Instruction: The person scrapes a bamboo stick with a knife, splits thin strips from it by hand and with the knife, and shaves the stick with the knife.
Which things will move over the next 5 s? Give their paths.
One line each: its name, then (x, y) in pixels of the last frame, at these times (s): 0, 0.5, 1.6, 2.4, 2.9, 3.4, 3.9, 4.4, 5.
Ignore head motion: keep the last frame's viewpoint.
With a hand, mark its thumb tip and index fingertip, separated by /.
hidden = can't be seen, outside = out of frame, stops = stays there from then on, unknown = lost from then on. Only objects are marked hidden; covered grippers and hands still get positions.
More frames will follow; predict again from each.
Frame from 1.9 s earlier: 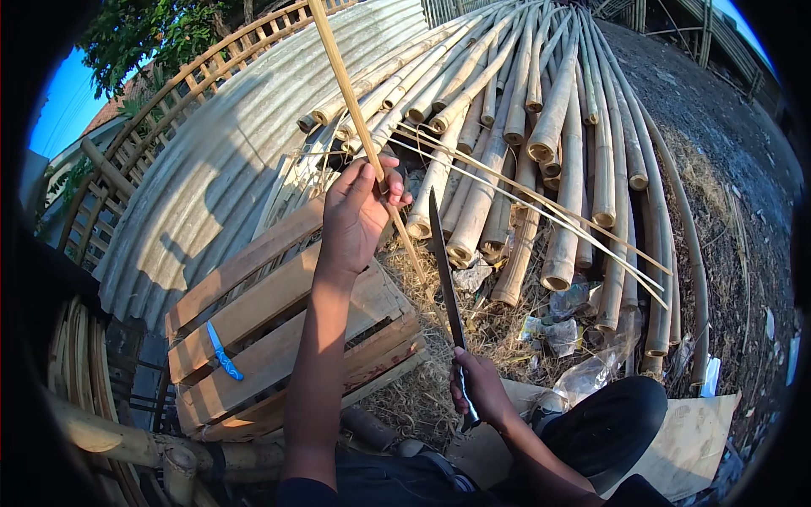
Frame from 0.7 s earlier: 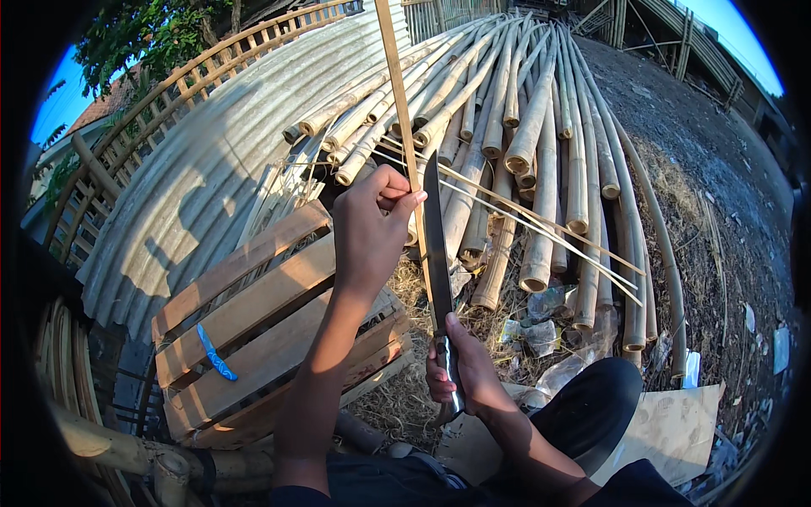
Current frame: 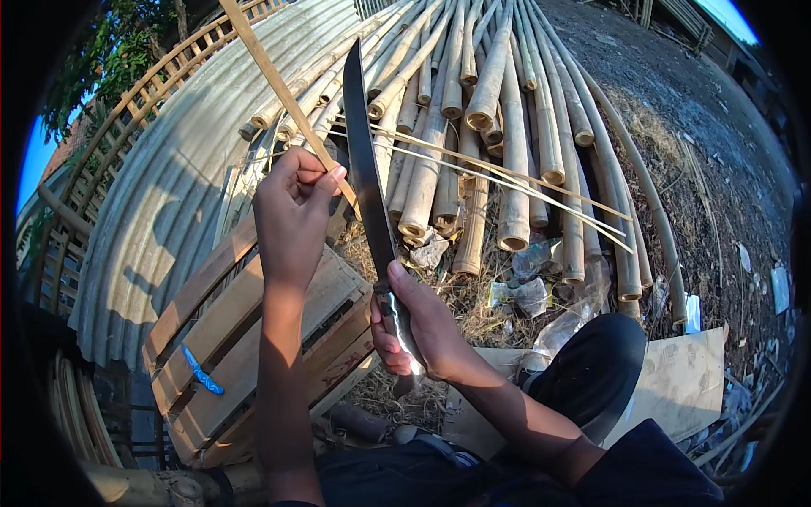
thin bamboo stick: (302, 123) (296, 139) (321, 135) (313, 146) (325, 150) (318, 153) (316, 150) (321, 131) (304, 152)
large knife with dark blade: (378, 234) (393, 279) (415, 310) (411, 312) (429, 338) (421, 334) (407, 287) (395, 247) (406, 286)
left hand: (336, 170)/(323, 181) (326, 174)/(314, 182) (338, 164)/(327, 174) (330, 175)/(319, 181) (339, 174)/(326, 182) (331, 171)/(318, 180) (331, 168)/(320, 175) (338, 163)/(331, 172) (315, 161)/(305, 173)
right hand: (398, 270)/(381, 324) (409, 305)/(399, 349) (423, 318)/(416, 355) (423, 333)/(415, 367) (434, 352)/(433, 379) (430, 344)/(430, 380) (421, 317)/(415, 358) (412, 288)/(405, 336) (424, 314)/(423, 354)

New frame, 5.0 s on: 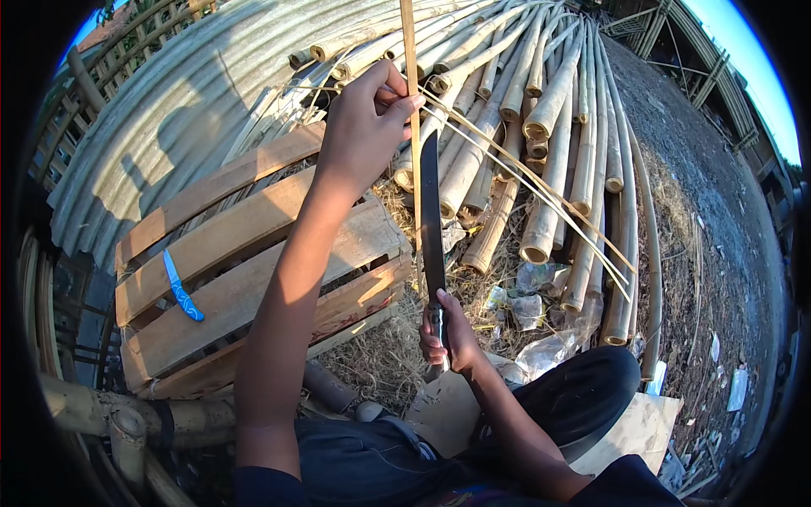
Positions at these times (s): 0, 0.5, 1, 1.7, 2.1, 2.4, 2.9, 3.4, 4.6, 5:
thin bamboo stick: (413, 86) (428, 96) (423, 96) (446, 103) (436, 85) (427, 74) (435, 91) (431, 94) (405, 96) (428, 108)
large knife with dark blade: (433, 260) (441, 264) (434, 272) (434, 319) (468, 256) (496, 222) (458, 209) (439, 282) (430, 299) (440, 284)
left hand: (420, 99)/(405, 106) (435, 104)/(420, 110) (431, 104)/(416, 111) (455, 125)/(437, 129) (431, 113)/(441, 99) (427, 111)/(437, 101) (435, 114)/(441, 105) (431, 116)/(442, 108) (427, 122)/(421, 119) (443, 133)/(436, 129)
right hand: (442, 293)/(430, 333) (447, 303)/(437, 345) (439, 311)/(427, 346) (435, 328)/(431, 353) (453, 306)/(463, 315) (473, 273)/(474, 293) (445, 269)/(442, 298) (420, 312)/(430, 333) (417, 341)/(426, 355) (425, 334)/(434, 347)

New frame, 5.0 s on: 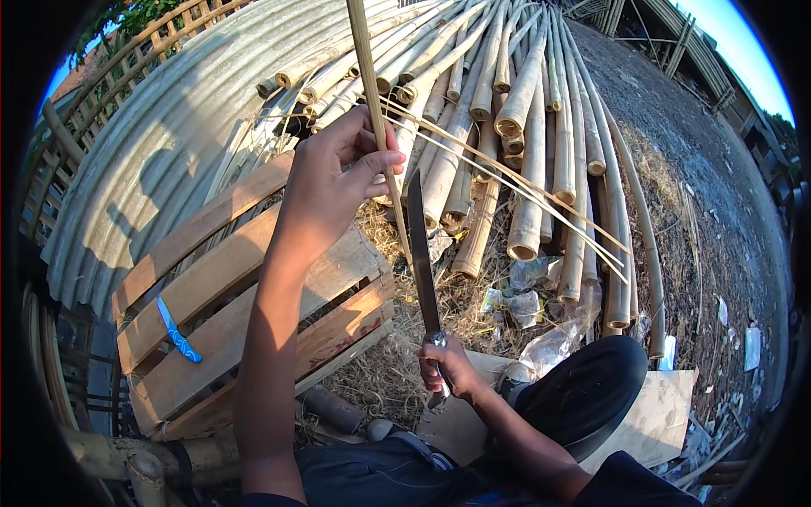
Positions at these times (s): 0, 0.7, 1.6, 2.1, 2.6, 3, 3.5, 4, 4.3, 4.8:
thin bamboo stick: (379, 129) (373, 136) (359, 140) (348, 146) (351, 126) (385, 134) (381, 162) (406, 164) (410, 153) (410, 147)
large knife with dark blade: (427, 298) (431, 313) (417, 293) (403, 289) (392, 262) (435, 304) (424, 286) (429, 274) (427, 318) (425, 303)
left hand: (397, 152)/(390, 149) (398, 165)/(389, 157) (379, 157)/(378, 148) (352, 145)/(350, 137) (369, 135)/(362, 123) (402, 147)/(400, 137) (386, 133)/(384, 127) (423, 144)/(407, 144) (421, 161)/(418, 157) (425, 160)/(413, 157)
right hand: (419, 350)/(429, 361) (424, 355)/(434, 364) (411, 348)/(420, 356) (404, 359)/(414, 368) (415, 348)/(421, 342) (429, 357)/(438, 353) (421, 350)/(430, 344) (418, 333)/(429, 333) (422, 355)/(429, 352) (417, 349)/(425, 347)

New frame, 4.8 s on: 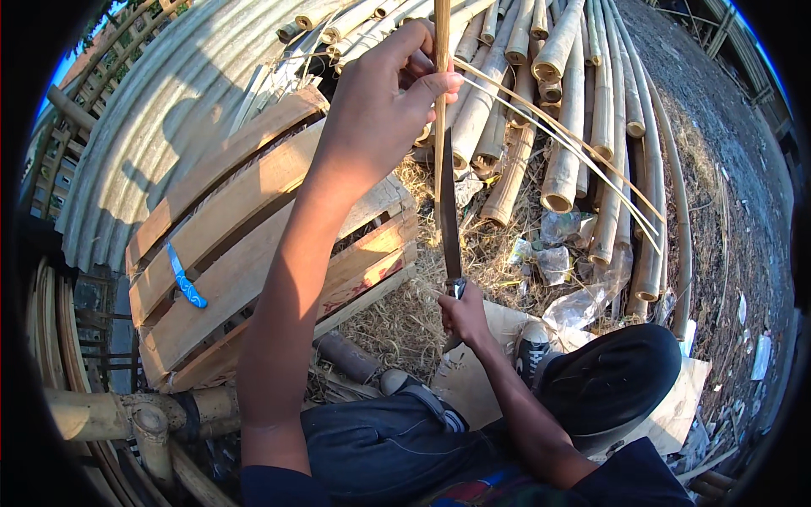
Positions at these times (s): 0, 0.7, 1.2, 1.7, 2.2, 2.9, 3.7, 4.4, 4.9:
thin bamboo stick: (441, 63) (422, 60) (454, 67) (403, 32) (401, 27) (378, 37) (345, 46) (359, 51) (352, 50)
large knife with dark blade: (451, 247) (442, 216) (446, 208) (431, 183) (427, 189) (436, 241) (411, 218) (416, 219) (410, 198)
left hand: (459, 77)/(445, 76) (445, 78)/(430, 78) (472, 75)/(460, 78) (439, 75)/(428, 71) (426, 61)/(417, 62) (400, 59)/(391, 53) (359, 49)/(350, 44) (371, 57)/(368, 52) (376, 67)/(373, 60)
right hand: (439, 297)/(448, 295) (431, 284)/(437, 276) (429, 277)/(439, 268) (422, 274)/(426, 262) (424, 277)/(429, 270) (431, 302)/(437, 300) (422, 301)/(427, 291) (422, 300)/(429, 294) (421, 293)/(425, 283)

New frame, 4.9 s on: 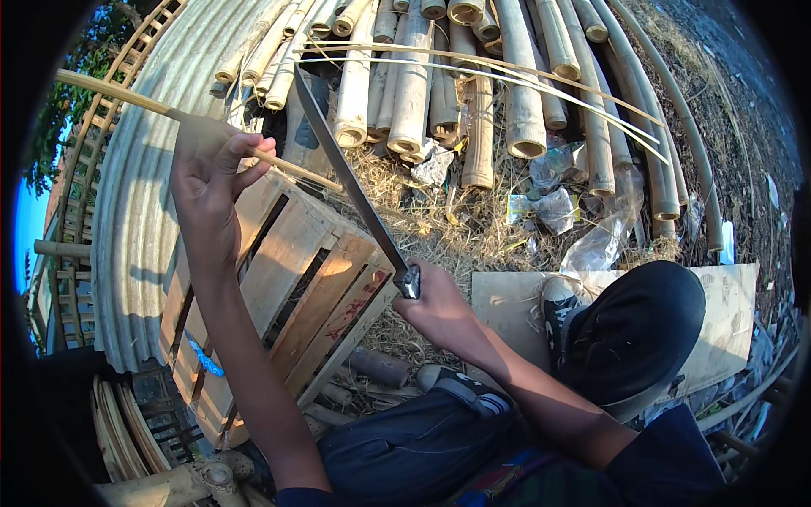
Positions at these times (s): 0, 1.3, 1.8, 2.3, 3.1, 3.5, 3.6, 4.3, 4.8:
thin bamboo stick: (209, 131) (217, 130) (208, 140) (233, 119) (278, 85) (282, 73) (297, 61) (271, 92) (236, 105)
large knife with dark blade: (364, 209) (446, 247) (448, 251) (442, 254) (442, 220) (433, 211) (436, 233) (435, 242) (420, 245)
left hand: (234, 133)/(236, 122) (238, 129)/(237, 128) (229, 142)/(225, 141) (251, 110)/(252, 107) (293, 85)/(288, 70) (308, 76)/(293, 79) (321, 68)/(305, 71) (294, 80)/(285, 86) (259, 87)/(255, 97)
right hand: (405, 299)/(409, 286) (450, 297)/(455, 291) (453, 295)/(458, 290) (451, 295)/(460, 294) (463, 273)/(470, 269) (441, 282)/(449, 282) (446, 292)/(453, 292) (441, 294)/(450, 297) (422, 304)/(433, 308)

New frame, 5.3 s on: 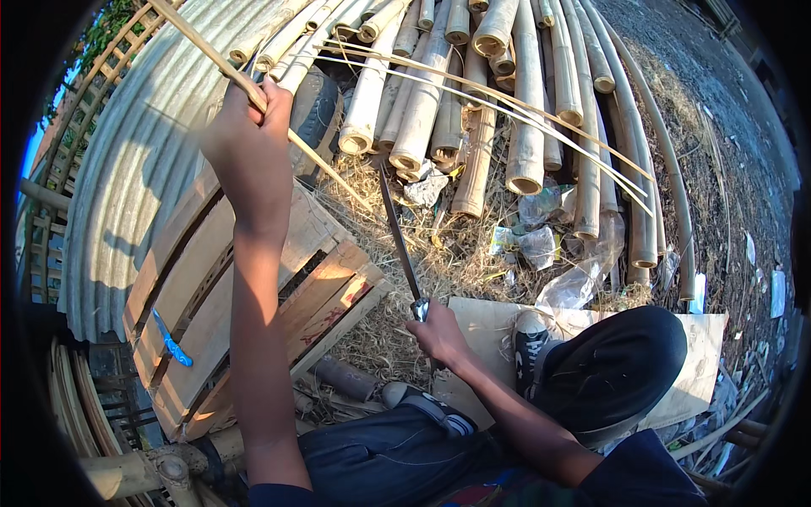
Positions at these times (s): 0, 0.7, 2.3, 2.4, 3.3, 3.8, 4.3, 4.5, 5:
thin bamboo stick: (256, 96) (248, 107) (252, 107) (252, 108) (256, 107) (258, 110) (258, 101) (257, 102) (260, 113)
large knife with dark blade: (407, 266) (417, 281) (423, 252) (423, 257) (428, 260) (434, 281) (447, 274) (484, 307) (521, 310)
left hand: (278, 84)/(271, 103) (269, 93)/(263, 119) (272, 90)/(267, 116) (275, 92)/(269, 118) (279, 88)/(272, 118) (275, 90)/(270, 115) (276, 79)/(274, 102) (276, 85)/(276, 107) (283, 93)/(281, 117)
right hand: (412, 320)/(422, 316) (417, 324)/(427, 326) (419, 291)/(429, 290) (419, 299)/(429, 297) (426, 304)/(435, 302) (434, 318)/(441, 319) (437, 315)/(445, 315) (467, 345)/(479, 348) (510, 349)/(518, 351)

